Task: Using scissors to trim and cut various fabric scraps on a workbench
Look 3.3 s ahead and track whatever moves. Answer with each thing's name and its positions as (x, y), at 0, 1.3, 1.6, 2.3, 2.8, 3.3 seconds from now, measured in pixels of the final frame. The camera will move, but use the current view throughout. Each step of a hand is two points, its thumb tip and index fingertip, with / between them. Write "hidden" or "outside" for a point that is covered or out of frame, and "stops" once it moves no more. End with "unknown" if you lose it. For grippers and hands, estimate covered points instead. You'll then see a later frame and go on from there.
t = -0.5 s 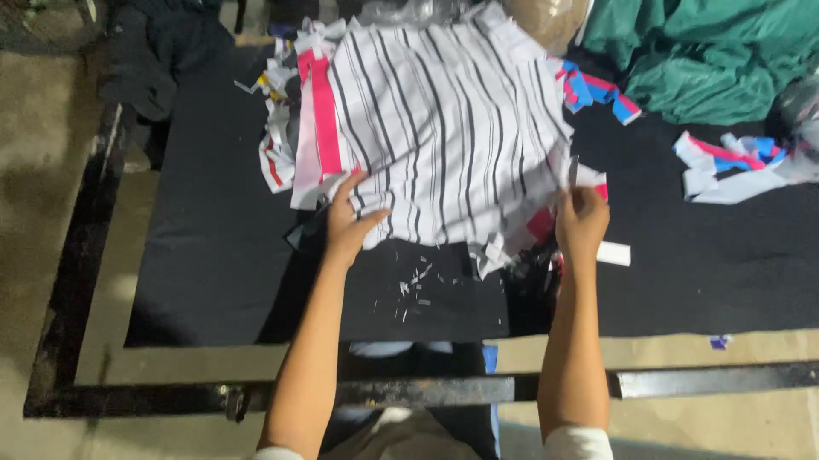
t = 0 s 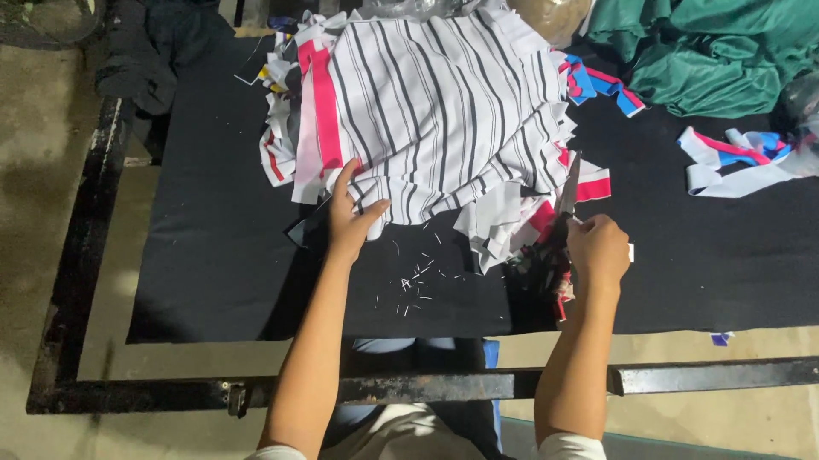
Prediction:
white fabric with black stripes: (442, 115) (433, 121) (436, 122) (433, 126) stops
left hand: (387, 202)/(352, 160) (369, 208)/(335, 188) (374, 214)/(349, 219) (406, 202)/(403, 201) (400, 209)/(408, 211) (404, 223)/(420, 222)
right hand: (574, 225)/(584, 228) (524, 265)/(553, 260) (527, 266)/(555, 257) (560, 260)/(558, 260) (583, 245)/(565, 251) (576, 252)/(560, 244)

